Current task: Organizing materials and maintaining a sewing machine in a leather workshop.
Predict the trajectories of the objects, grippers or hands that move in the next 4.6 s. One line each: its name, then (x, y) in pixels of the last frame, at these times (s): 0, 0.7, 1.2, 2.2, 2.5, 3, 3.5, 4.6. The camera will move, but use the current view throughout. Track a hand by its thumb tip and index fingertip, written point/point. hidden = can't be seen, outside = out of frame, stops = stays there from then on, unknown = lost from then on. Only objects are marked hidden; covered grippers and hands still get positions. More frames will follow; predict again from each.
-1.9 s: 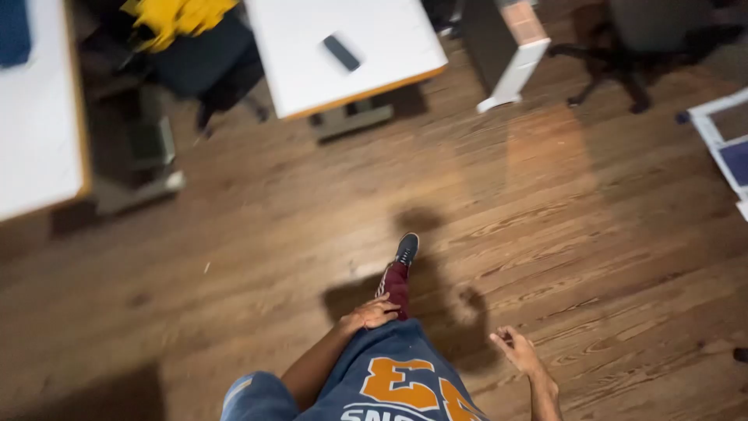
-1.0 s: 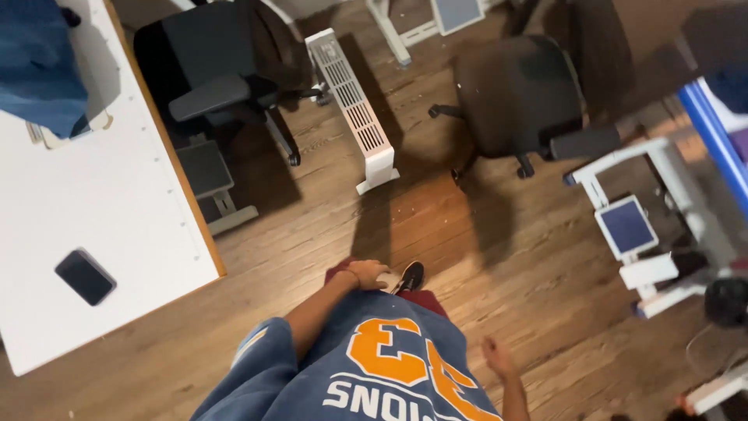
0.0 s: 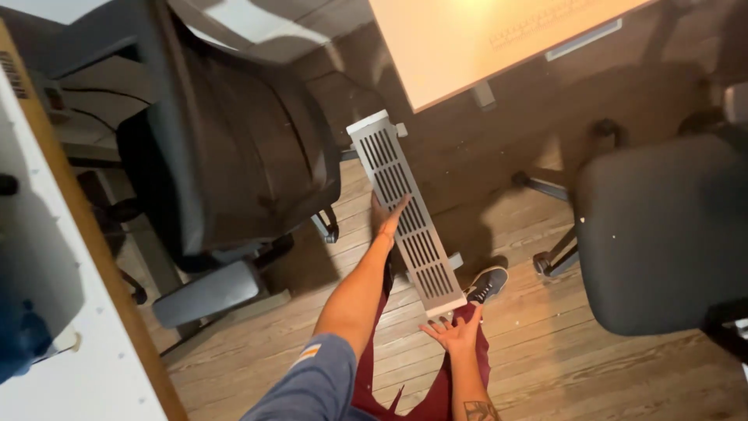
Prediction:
white space heater with slotted grille: (407, 215) (447, 178) (450, 147) (468, 135) stops
left hand: (409, 199)/(376, 187) (431, 146)/(407, 128) (392, 179)/(373, 163) (459, 282)/(451, 269) (463, 245)/(455, 233) (596, 131)/(590, 105) outside outside
right hand: (483, 304)/(459, 313) (484, 213)/(467, 208) (483, 152)/(457, 148) (596, 205)/(593, 217) (642, 218)/(640, 225) outside outside outside

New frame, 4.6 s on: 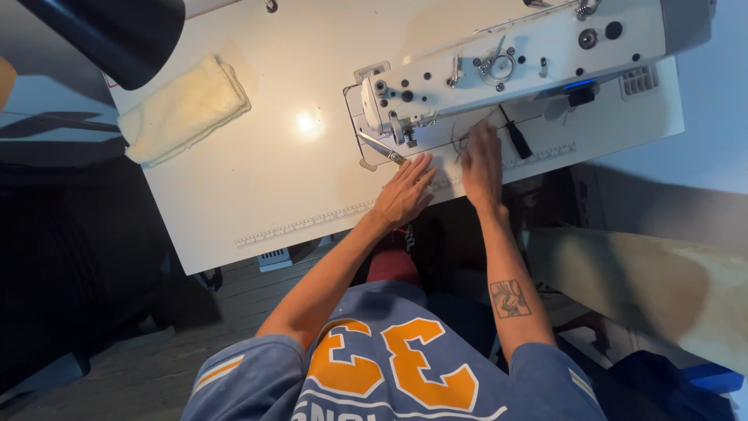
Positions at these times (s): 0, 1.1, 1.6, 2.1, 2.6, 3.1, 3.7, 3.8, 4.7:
long black-handled screwdriver: (511, 127) (643, 293) (541, 234) (319, 197) (318, 154) (330, 133) stops
left hand: (432, 194)/(434, 165) (506, 114)/(506, 106) (452, 213)/(455, 204) (343, 222)/(348, 215) (300, 182)/(289, 178) (310, 157)/(301, 153) (308, 156)/(301, 154) stops
right hand: (465, 153)/(469, 130) (630, 313)/(619, 305) (555, 256)/(550, 240) (372, 244)/(362, 227) (417, 131)/(418, 128) (392, 117)/(400, 116) stops

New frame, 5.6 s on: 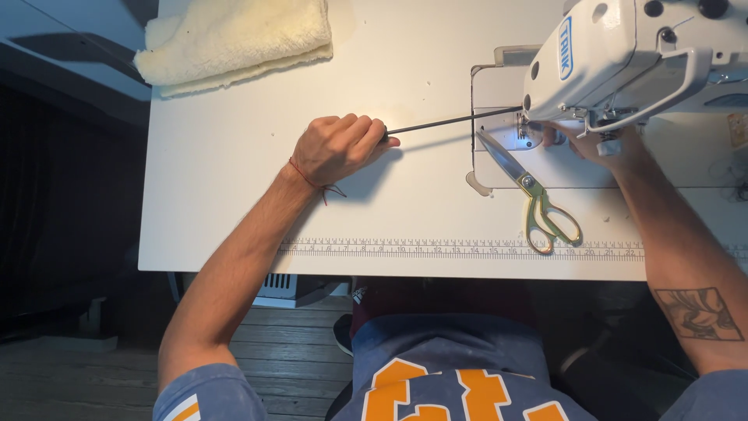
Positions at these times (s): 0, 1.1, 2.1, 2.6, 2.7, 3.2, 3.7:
left hand: (398, 144)/(366, 145) (401, 129)/(361, 143) (396, 134)/(361, 143) (400, 123)/(354, 148) (401, 121)/(352, 145) (396, 150)/(382, 139) (400, 148)/(385, 125)
right hand: (537, 116)/(545, 137) (542, 118)/(540, 122) (548, 123)/(545, 108) (542, 121)/(540, 121) (538, 122)/(534, 119) (527, 126)/(530, 118) (540, 134)/(531, 117)

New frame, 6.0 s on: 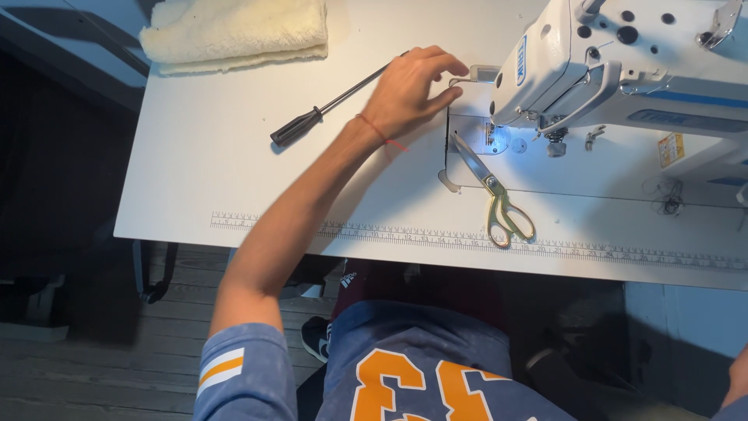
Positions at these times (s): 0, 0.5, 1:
left hand: (461, 92)/(461, 75) (543, 7)/(572, 4) (546, 13)/(542, 8)

